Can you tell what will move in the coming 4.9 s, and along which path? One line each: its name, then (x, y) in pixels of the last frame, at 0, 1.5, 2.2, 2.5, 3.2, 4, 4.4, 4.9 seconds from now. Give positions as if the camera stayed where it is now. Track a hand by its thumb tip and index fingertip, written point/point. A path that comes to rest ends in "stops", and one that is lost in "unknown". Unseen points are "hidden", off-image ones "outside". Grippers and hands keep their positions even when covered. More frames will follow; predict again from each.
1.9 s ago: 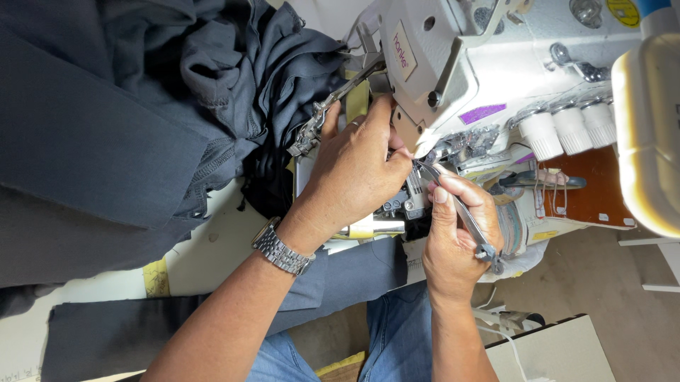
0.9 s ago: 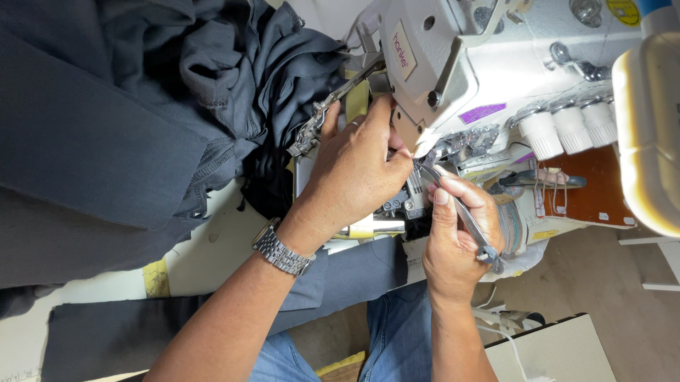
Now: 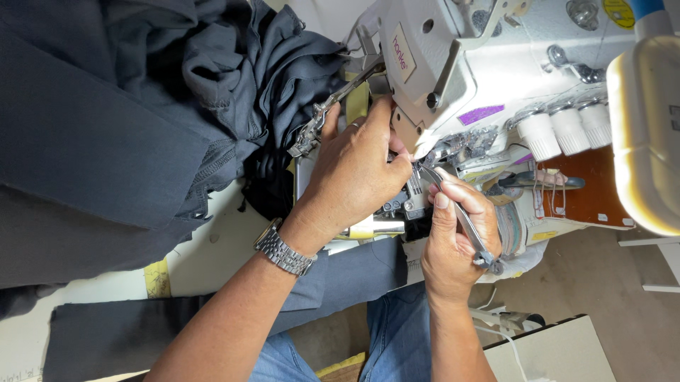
metal tweezers: (460, 214) (459, 215) (458, 213) (472, 285) outside (473, 300) (479, 297) (466, 292)
blue thread snips: hidden outside outside outside outside (454, 272) (463, 273) (456, 271)
left hand: (397, 153)/(397, 132) (415, 157)/(400, 131) (421, 278)/(436, 268) (437, 257)/(451, 245) (448, 254)/(438, 257) (422, 237)/(419, 246) (423, 236)/(416, 249) (433, 237)/(425, 256)
right hand: (446, 194)/(444, 187) (444, 194)/(442, 184) (420, 220)/(408, 199) (444, 284)/(423, 278) outside (446, 290)/(447, 253) (456, 284)/(453, 253) (450, 280)/(448, 247)

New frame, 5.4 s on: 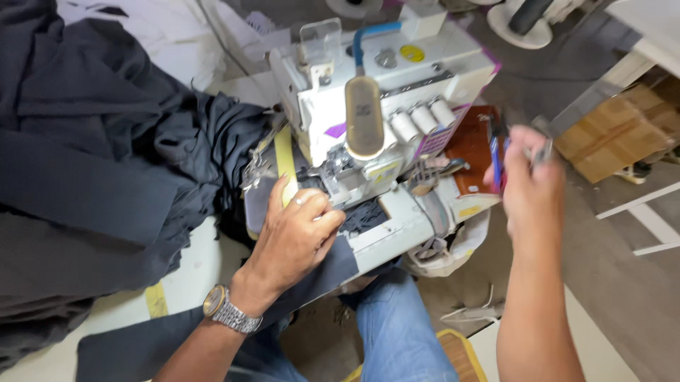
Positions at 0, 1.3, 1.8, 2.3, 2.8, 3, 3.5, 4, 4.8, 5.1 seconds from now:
metal tweezers: (541, 154) (393, 251) (372, 208) (485, 184) (507, 45) (547, 120) (420, 284) (408, 280) (424, 281) (400, 272)
blue thread snips: (496, 157) (471, 45) (471, 45) (471, 45) (480, 40) (513, 120) (391, 258) (383, 255) (392, 257) (378, 251)
left hand: (332, 224)/(332, 226) (331, 216)/(338, 218) (360, 291)/(376, 287) (340, 224)/(354, 229) (345, 233)/(347, 242) (342, 233)/(341, 240) (343, 227)/(341, 239) (341, 228)/(340, 240) (343, 226)/(341, 238) (354, 227)/(349, 231)
right hand: (517, 146)/(511, 135) (376, 247)/(373, 236) (352, 216)/(341, 204) (460, 178)/(440, 187) (488, 58)/(490, 64) (520, 124)/(512, 120) (396, 273)/(395, 249) (390, 263)/(385, 249) (399, 272)/(395, 250) (383, 259)/(379, 241)

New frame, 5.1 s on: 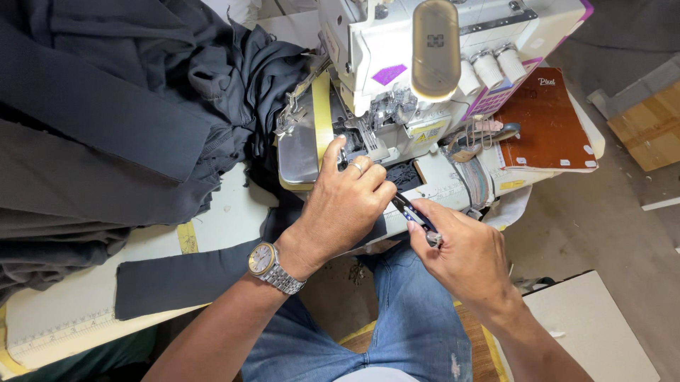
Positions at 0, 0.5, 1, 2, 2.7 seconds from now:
metal tweezers: (432, 239) (543, 217) outside (421, 221) (415, 216)
blue thread snips: (413, 214) (509, 191) outside outside hidden
left hand: (388, 187)/(382, 191) (381, 197)/(378, 193) (395, 202)/(393, 205) (363, 174)/(371, 174) (365, 175)/(377, 177)
right hand: (415, 224)/(413, 204) (500, 196)/(508, 176) outside (405, 216)/(400, 201) (403, 211)/(404, 196)

